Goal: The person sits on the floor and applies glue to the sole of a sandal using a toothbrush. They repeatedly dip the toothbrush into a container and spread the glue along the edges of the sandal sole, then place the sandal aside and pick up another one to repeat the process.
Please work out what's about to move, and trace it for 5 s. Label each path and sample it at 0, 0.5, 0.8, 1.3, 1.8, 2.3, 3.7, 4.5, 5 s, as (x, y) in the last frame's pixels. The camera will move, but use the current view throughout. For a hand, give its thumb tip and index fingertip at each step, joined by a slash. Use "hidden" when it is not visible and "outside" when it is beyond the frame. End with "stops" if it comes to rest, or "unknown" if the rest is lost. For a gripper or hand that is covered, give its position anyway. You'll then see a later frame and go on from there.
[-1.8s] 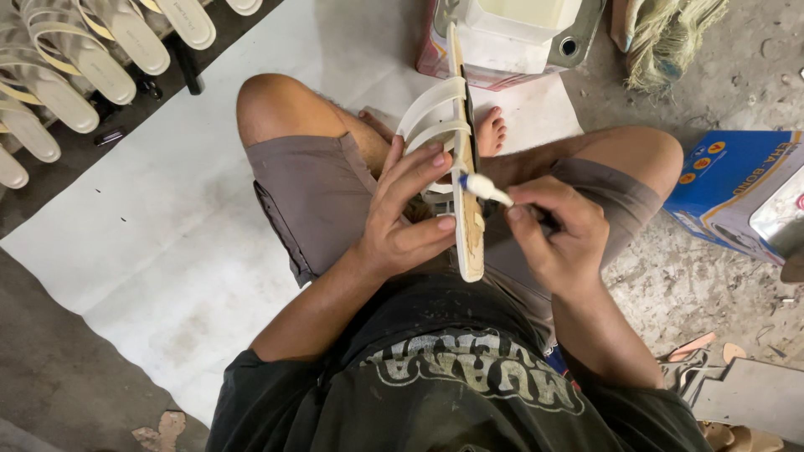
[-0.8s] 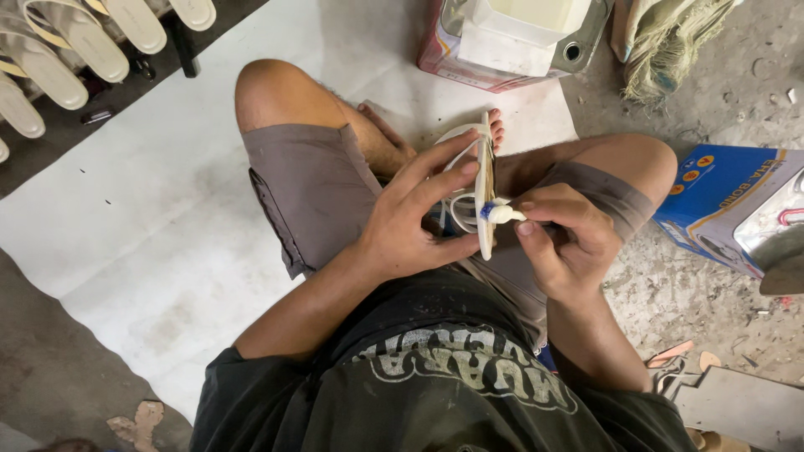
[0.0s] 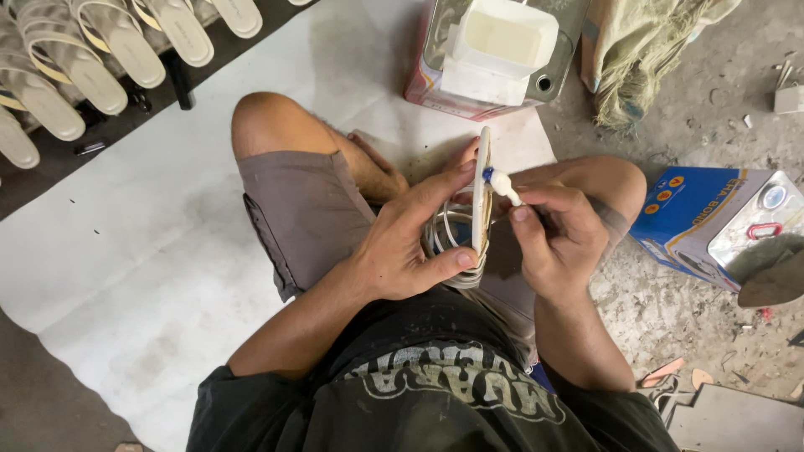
white strappy sandal with tan underside and black strip: (476, 211) (470, 225) (464, 230) (463, 222) (428, 220) (425, 228) (454, 226) (419, 200) (442, 290)
white and blue toothbrush: (519, 202) (522, 216) (518, 233) (521, 230) (537, 130) (583, 57) (506, 222) (488, 259) (549, 69)
left hand: (473, 260)/(464, 167) (466, 247)/(465, 157) (450, 234)/(457, 150) (445, 234)/(459, 154) (379, 149)/(444, 160) (382, 167)/(429, 177) (421, 188)/(432, 137) (367, 154)/(400, 121) (410, 251)/(440, 203)
right hand: (521, 209)/(530, 198) (519, 217)/(531, 210) (518, 229)/(528, 223) (525, 224)/(531, 218) (537, 136)/(539, 128) (571, 60)/(567, 60) (505, 221)/(508, 216) (488, 250)/(488, 240) (565, 86)/(559, 73)

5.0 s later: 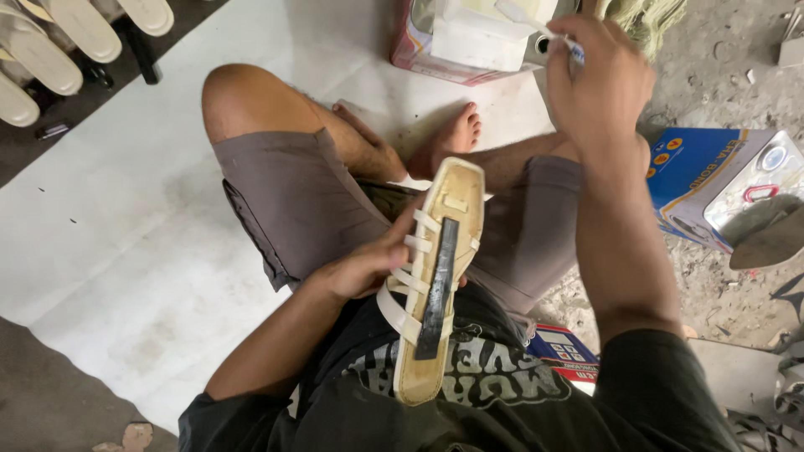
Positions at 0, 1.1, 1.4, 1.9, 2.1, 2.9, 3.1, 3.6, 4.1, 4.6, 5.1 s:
white strappy sandal with tan underside and black strip: (436, 279) (440, 195) (433, 184) (441, 187) (433, 175) (428, 170) (427, 171) (417, 161) (446, 155) (432, 144) (405, 150)
white and blue toothbrush: (548, 33) (494, 193) (500, 208) (505, 201) (504, 214) (510, 229) (506, 219) (510, 225) (530, 243) (548, 37) (569, 41)
left hand: (401, 242)/(431, 184) (429, 213)/(392, 112) (421, 196)/(375, 108) (433, 205)/(389, 111) (426, 198)/(374, 107) (415, 193)/(367, 115) (413, 185)/(366, 110) (401, 171)/(356, 103) (408, 140)/(386, 97) (451, 182)/(404, 103) (414, 182)/(382, 139)
right hand: (565, 52)/(558, 37) (500, 191)/(501, 183) (502, 204)/(503, 198) (510, 200)/(512, 194) (509, 212)/(507, 207) (518, 227)/(514, 218) (513, 219)/(511, 212) (516, 227)/(515, 217) (492, 200)/(518, 194) (555, 55)/(559, 40) (573, 44)/(578, 39)

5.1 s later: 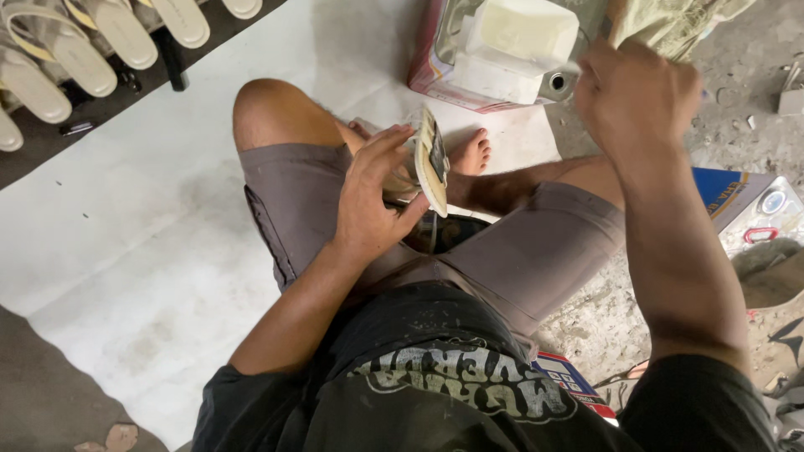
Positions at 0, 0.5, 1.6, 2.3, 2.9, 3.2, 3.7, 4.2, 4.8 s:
white strappy sandal with tan underside and black strip: (427, 161) (456, 161) (480, 214) (464, 216) (462, 210) (461, 195) (452, 180) (447, 172) (440, 173)
white and blue toothbrush: (583, 70) (502, 203) (525, 146) (523, 166) (524, 177) (517, 194) (514, 218) (505, 223) (499, 252)
left hand: (432, 192)/(407, 149) (447, 206)/(445, 197) (464, 204)/(468, 131) (454, 173)/(456, 99) (448, 170)/(443, 98) (443, 164)/(437, 89) (434, 152)/(423, 79) (430, 150)/(413, 81) (417, 146)/(402, 82)
right hand: (587, 73)/(591, 68) (507, 206)/(506, 193) (533, 155)/(537, 144) (526, 169)/(531, 161) (530, 179)/(537, 175) (523, 191)/(528, 186) (518, 211)/(522, 206) (507, 221)/(511, 215) (504, 243)/(506, 235)

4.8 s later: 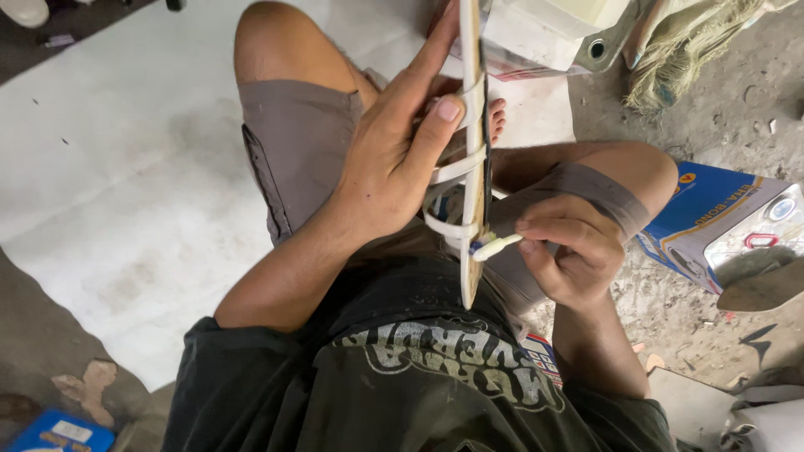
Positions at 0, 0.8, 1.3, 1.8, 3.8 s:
white strappy sandal with tan underside and black strip: (471, 144) (548, 144) (528, 152) (573, 130) hidden
white and blue toothbrush: (516, 237) (641, 107) (661, 89) (747, 77) (696, 77)
left hand: (450, 110)/(442, 29) (489, 190)/(435, 47) (476, 197)/(410, 76) (462, 233)/(467, 161) unknown
right hand: (523, 229)/(527, 221) (645, 135)/(596, 98) (638, 113)/(613, 88) (712, 109)/(687, 128) (727, 47)/(694, 62)

